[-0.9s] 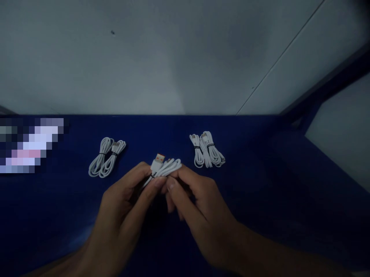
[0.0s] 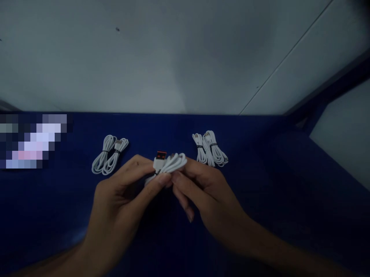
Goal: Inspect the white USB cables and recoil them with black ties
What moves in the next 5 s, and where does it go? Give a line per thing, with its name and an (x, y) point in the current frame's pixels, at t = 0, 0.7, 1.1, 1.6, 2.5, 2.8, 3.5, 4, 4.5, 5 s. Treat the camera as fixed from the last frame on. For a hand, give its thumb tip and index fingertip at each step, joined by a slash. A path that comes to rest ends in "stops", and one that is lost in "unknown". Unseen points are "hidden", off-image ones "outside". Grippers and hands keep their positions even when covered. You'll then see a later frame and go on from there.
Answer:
coiled white USB cable with black tie: (164, 168) (171, 184) (170, 172) (173, 188) (174, 175) (172, 173) (174, 175) (176, 183) (176, 182) (179, 190)
left hand: (167, 176)/(176, 176) (170, 169)/(176, 155) (175, 182)/(183, 176) (176, 169)/(179, 148) (176, 172)/(188, 190) (178, 177)/(184, 181) (165, 165)/(172, 162) (177, 175)/(173, 170) (175, 179)/(175, 181) (179, 181)/(178, 162)
right hand: (171, 173)/(177, 197) (186, 181)/(194, 203) (182, 178)/(195, 197) (180, 191)/(199, 207) (185, 177)/(191, 201) (186, 177)/(190, 198) (177, 169)/(174, 186) (176, 167)/(184, 194) (172, 176)/(172, 189) (177, 180)/(173, 194)

